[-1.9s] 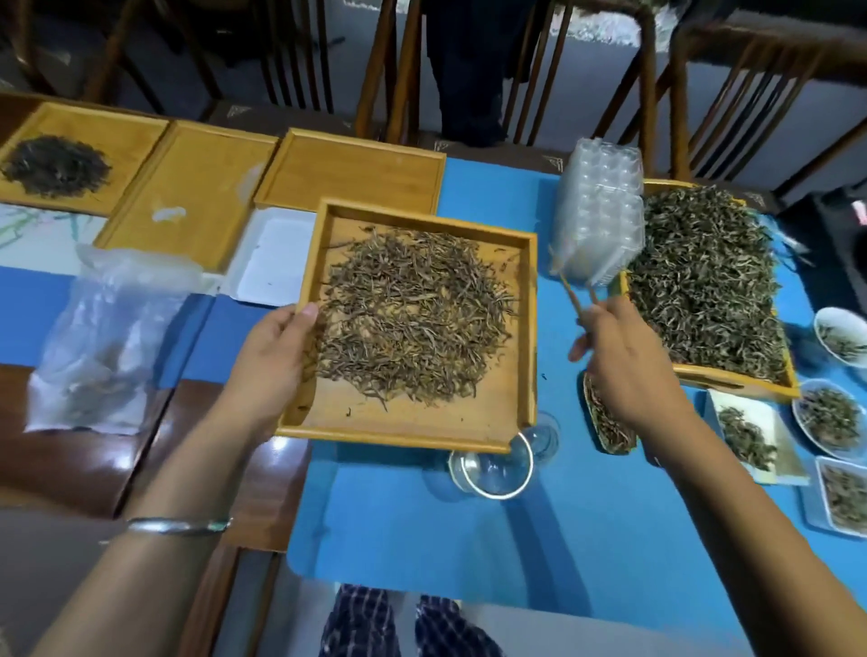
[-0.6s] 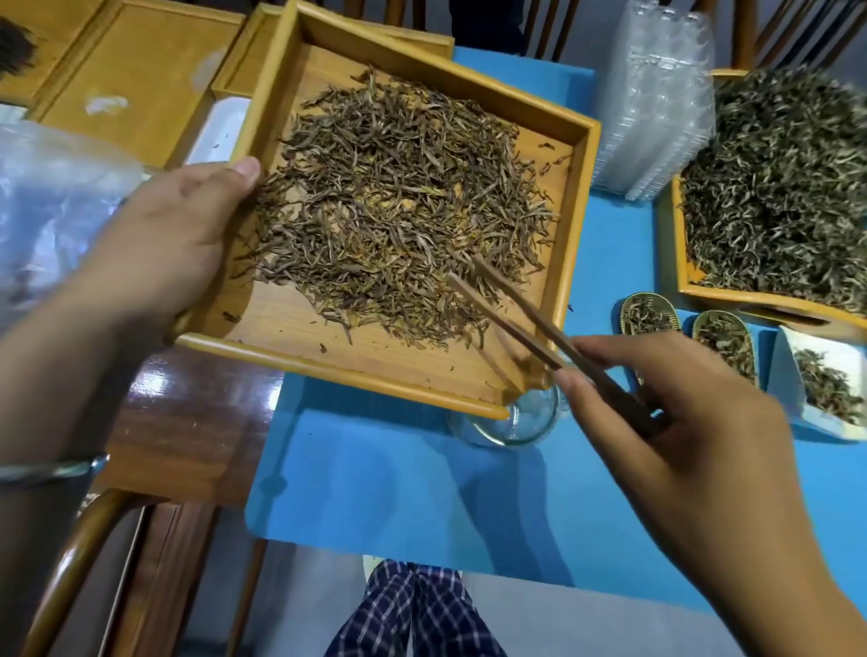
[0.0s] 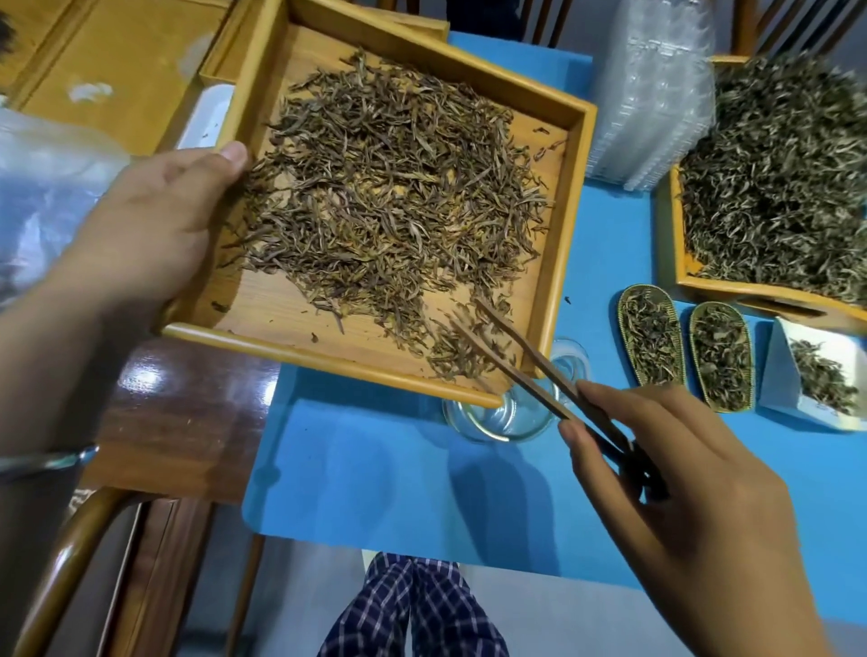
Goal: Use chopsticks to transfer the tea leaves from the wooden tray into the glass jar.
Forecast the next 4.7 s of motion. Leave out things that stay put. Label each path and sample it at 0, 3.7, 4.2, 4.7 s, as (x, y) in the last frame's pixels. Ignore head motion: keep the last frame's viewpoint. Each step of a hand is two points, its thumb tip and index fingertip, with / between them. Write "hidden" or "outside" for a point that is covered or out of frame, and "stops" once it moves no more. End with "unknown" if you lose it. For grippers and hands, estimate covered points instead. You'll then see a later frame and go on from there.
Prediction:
left hand: (232, 122)/(275, 170) (248, 108)/(275, 177) unknown
right hand: (569, 434)/(568, 401) (572, 409)/(575, 385) unknown

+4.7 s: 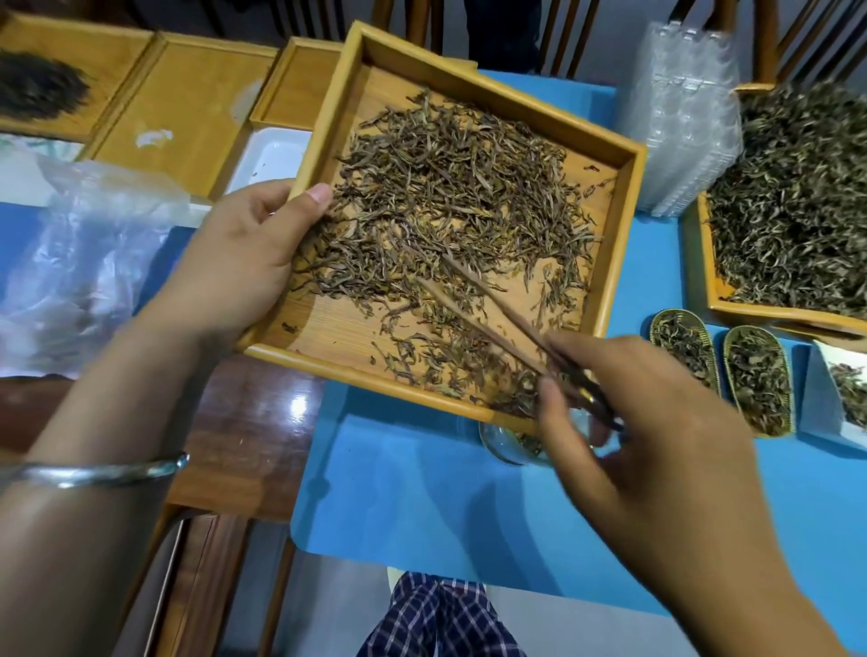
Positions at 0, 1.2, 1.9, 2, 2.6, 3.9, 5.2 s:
square wooden tray: hidden (453, 235) (454, 231) (455, 227) (456, 232) (475, 232) (474, 242)
wooden chopstick-like tongs: hidden (598, 447) (558, 317) (551, 308) (586, 388) (642, 427) (613, 444)
pile of brown tea leaves: hidden (465, 232) (470, 236) (469, 235) (493, 286) (504, 293) (517, 322)

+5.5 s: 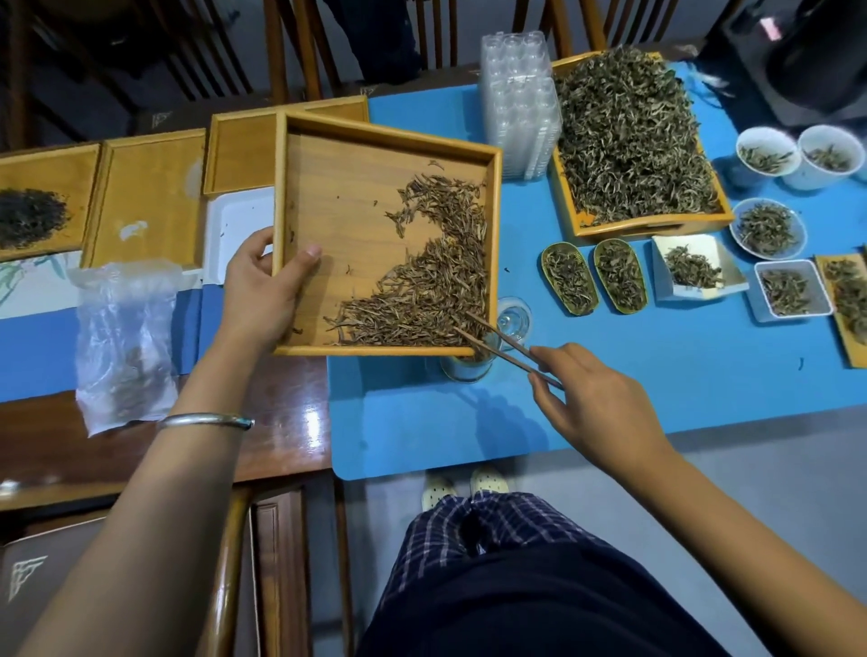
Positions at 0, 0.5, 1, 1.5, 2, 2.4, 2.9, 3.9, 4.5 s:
square wooden tray: (387, 241) (387, 238) (387, 237) (387, 241) (387, 240) (386, 239) (382, 233) (380, 223) (379, 223)
wooden chopstick-like tongs: (511, 352) (519, 357) (510, 357) (529, 366) (509, 328) (519, 359) (518, 334) (505, 349) (499, 333)
left hand: (314, 246)/(295, 233) (312, 243)/(294, 231) (311, 245)/(296, 231) (310, 247)/(295, 233) (310, 246)/(297, 234) (309, 246)/(297, 234) (303, 239)/(290, 229) (299, 230)/(287, 220) (299, 232)/(286, 218)
right hand: (533, 376)/(530, 352) (545, 386)/(544, 369) (529, 376)/(525, 361) (552, 386)/(550, 376) (527, 348)/(527, 332) (541, 387)/(539, 371) (539, 360)/(538, 337) (528, 378)/(527, 357) (521, 359)/(517, 336)

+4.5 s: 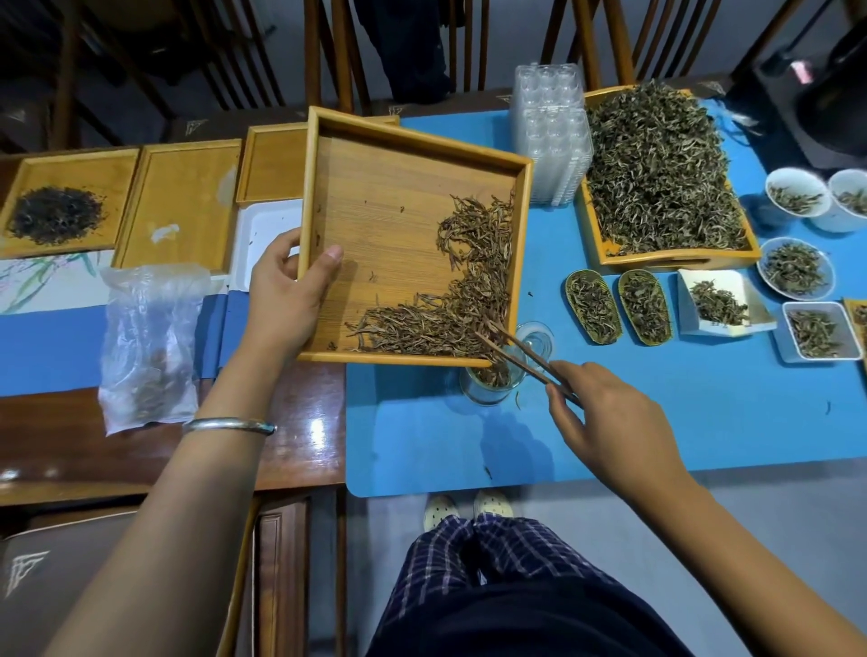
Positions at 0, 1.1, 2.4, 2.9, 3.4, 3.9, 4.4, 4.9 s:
wooden chopstick-like tongs: (528, 360) (533, 371) (532, 354) (535, 380) (531, 339) (536, 372) (517, 361) (535, 369)
pile of brown tea leaves: (461, 298) (460, 302) (460, 300) (463, 302) (458, 309) (460, 312) (458, 316) (445, 324)
right hand: (550, 388)/(546, 365) (560, 397)/(561, 388) (560, 380)/(559, 367) (561, 406)/(563, 394) (554, 365)/(558, 355) (567, 403)/(570, 389) (546, 388)/(543, 370) (573, 397)/(570, 385)

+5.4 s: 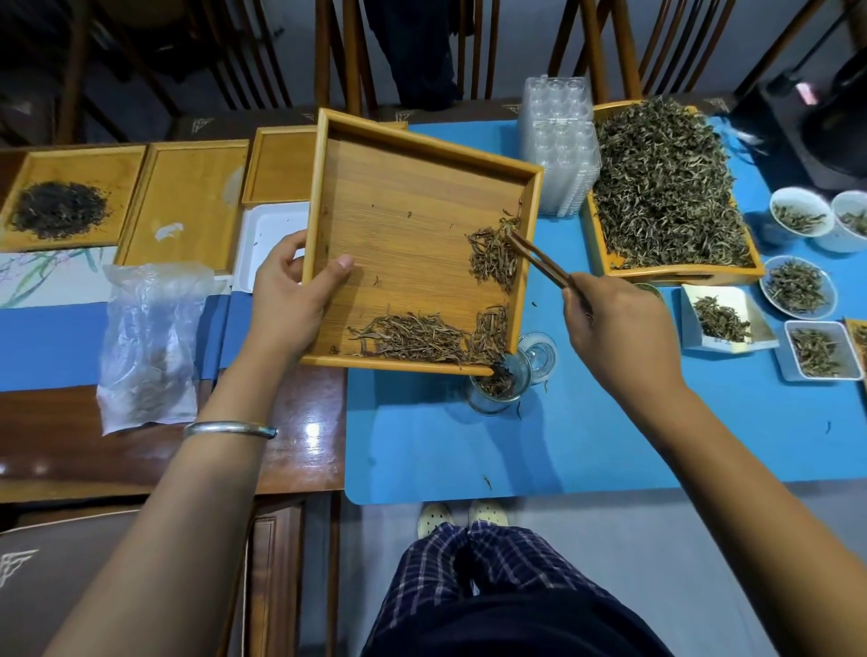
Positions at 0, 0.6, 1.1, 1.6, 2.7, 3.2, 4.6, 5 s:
wooden chopstick-like tongs: (547, 267) (533, 356) (547, 394) (463, 349) (496, 374) (533, 389) (557, 206) (556, 213)
pile of brown tea leaves: (447, 332) (437, 338) (430, 339) (411, 338) (475, 347) (493, 372) (500, 381) (500, 381)
right hand: (572, 286)/(576, 291) (560, 384)/(564, 380) (576, 427)/(576, 415) (495, 381)/(493, 360) (525, 408)/(525, 390) (564, 421)/(562, 413) (587, 231)/(590, 249) (587, 241)/(587, 262)

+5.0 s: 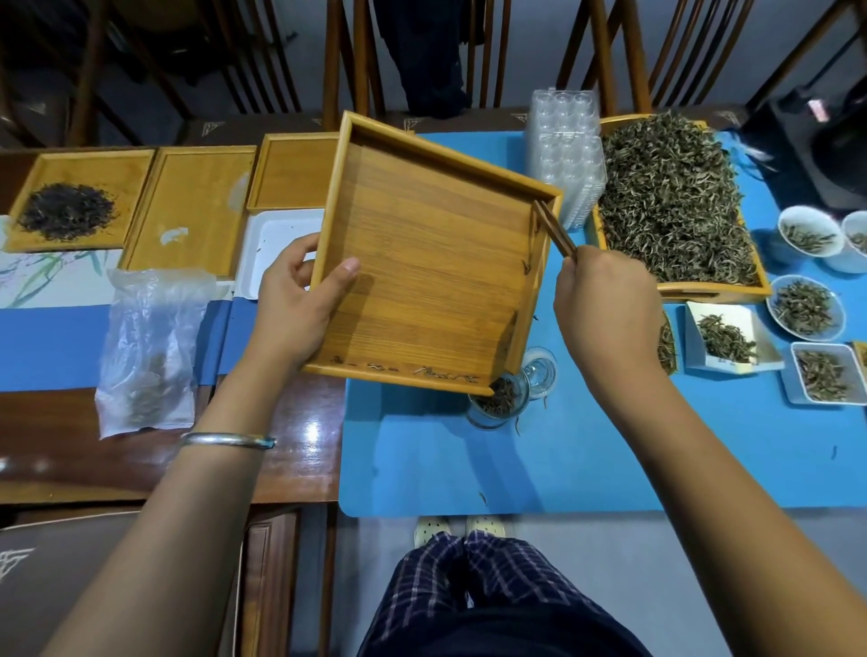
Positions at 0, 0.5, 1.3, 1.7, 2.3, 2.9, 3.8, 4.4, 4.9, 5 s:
wooden chopstick-like tongs: (557, 232) (538, 303) (448, 355) (386, 373) (512, 384) (521, 362) (522, 377) (506, 390) (532, 396) (531, 395)
left hand: (351, 263)/(338, 244) (348, 266)/(336, 248) (323, 246)/(337, 243) (324, 245)/(336, 244) (315, 248)/(330, 250) (317, 248)/(330, 249) (323, 249)/(340, 252) (317, 243)/(331, 242) stops
right hand: (588, 261)/(587, 282) (574, 349)/(562, 358) (472, 382)/(471, 362) (433, 388)/(428, 372) (557, 401)/(548, 381) (561, 383)/(558, 359) (558, 436)/(541, 424) (533, 415)/(528, 400) (562, 399)/(565, 410) (563, 402)/(564, 411)

